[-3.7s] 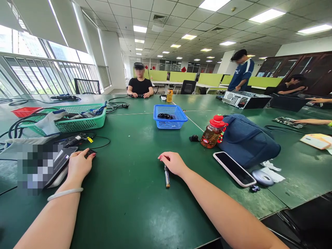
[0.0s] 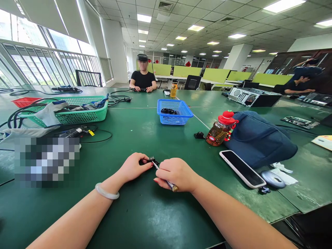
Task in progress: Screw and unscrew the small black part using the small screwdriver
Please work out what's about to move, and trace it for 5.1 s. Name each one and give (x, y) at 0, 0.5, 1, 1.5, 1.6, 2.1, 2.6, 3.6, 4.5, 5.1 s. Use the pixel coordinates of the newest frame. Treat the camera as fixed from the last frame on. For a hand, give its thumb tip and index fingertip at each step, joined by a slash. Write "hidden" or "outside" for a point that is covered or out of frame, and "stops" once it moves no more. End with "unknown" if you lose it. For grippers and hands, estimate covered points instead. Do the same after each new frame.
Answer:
small screwdriver: (165, 178) (165, 178) (162, 172) (175, 149) (174, 149) (166, 155) stops
left hand: (153, 163)/(151, 165) (153, 162)/(150, 165) (153, 164)/(149, 167) (152, 169)/(150, 160) (151, 169)/(150, 158) (142, 152)/(137, 146) (147, 158)/(150, 149) (95, 153)/(97, 143) (93, 153)/(97, 144) (96, 148)/(97, 145)
right hand: (155, 178)/(163, 179) (155, 179)/(162, 179) (153, 175)/(160, 175) (168, 146)/(170, 152) (167, 147)/(169, 152) (160, 160)/(160, 157) (159, 161)/(162, 157) (162, 159)/(161, 159) stops

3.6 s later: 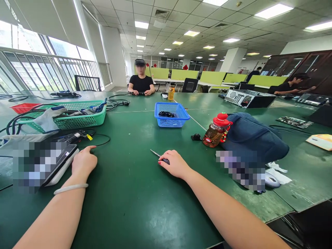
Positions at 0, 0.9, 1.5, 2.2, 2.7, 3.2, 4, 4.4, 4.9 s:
left hand: (92, 157)/(94, 148) (91, 157)/(95, 148) (94, 152)/(95, 150) (85, 150)/(86, 151) (88, 151)/(84, 156) (90, 149)/(86, 157) (85, 149)/(83, 154) (92, 153)/(85, 159) (89, 155)/(89, 152)

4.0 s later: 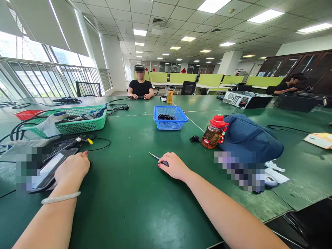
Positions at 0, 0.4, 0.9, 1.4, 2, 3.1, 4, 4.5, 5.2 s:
small screwdriver: (161, 160) (161, 160) (161, 160) (161, 161) hidden (161, 160) (168, 151) (166, 171) (158, 177)
black plastic housing: hidden hidden hidden hidden (90, 158) (105, 159) (148, 166) stops
left hand: (86, 153)/(84, 158) (94, 156)/(87, 163) (90, 158)/(90, 156) (92, 161)/(90, 156) (91, 160)/(92, 152) (105, 162)/(107, 146) (148, 169)/(149, 161) stops

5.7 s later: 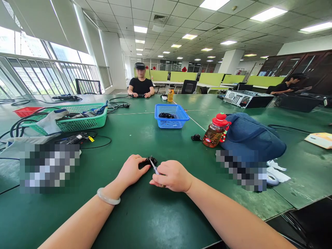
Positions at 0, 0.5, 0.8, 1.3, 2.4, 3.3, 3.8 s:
small screwdriver: (157, 172) (162, 169) (160, 173) (163, 176) (163, 178) (166, 155) (160, 149)
right hand: (151, 182)/(158, 180) (157, 175)/(161, 175) (156, 179)/(161, 180) (155, 177)/(161, 178) (157, 179)/(162, 181) (159, 159)/(160, 158) (159, 155)/(155, 150)

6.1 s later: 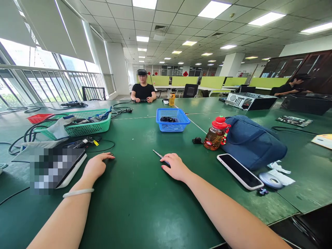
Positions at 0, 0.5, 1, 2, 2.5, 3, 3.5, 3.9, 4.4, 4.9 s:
black plastic housing: hidden hidden hidden hidden (98, 159) (99, 162) (98, 158) (101, 158) (102, 153) (98, 157)
left hand: (104, 165)/(114, 159) (100, 163)/(107, 155) (104, 158)/(106, 155) (104, 155)/(109, 152) (89, 150)/(95, 148) (95, 153)/(101, 156) (95, 156)/(99, 154) (101, 161)/(103, 159) (100, 155)/(105, 149) (92, 158)/(99, 152)

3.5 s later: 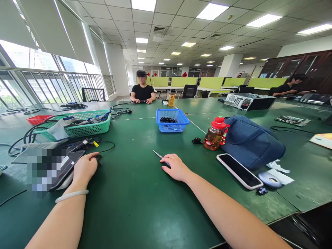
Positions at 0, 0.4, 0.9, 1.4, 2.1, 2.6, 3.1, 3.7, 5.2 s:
black plastic housing: (98, 159) (101, 159) (102, 153) (98, 157) (99, 161) (102, 164) hidden hidden (101, 161)
left hand: (95, 157)/(99, 154) (101, 162)/(103, 160) (101, 155)/(105, 150) (92, 158)/(99, 153) (97, 154)/(98, 155) (103, 164)/(102, 158) unknown

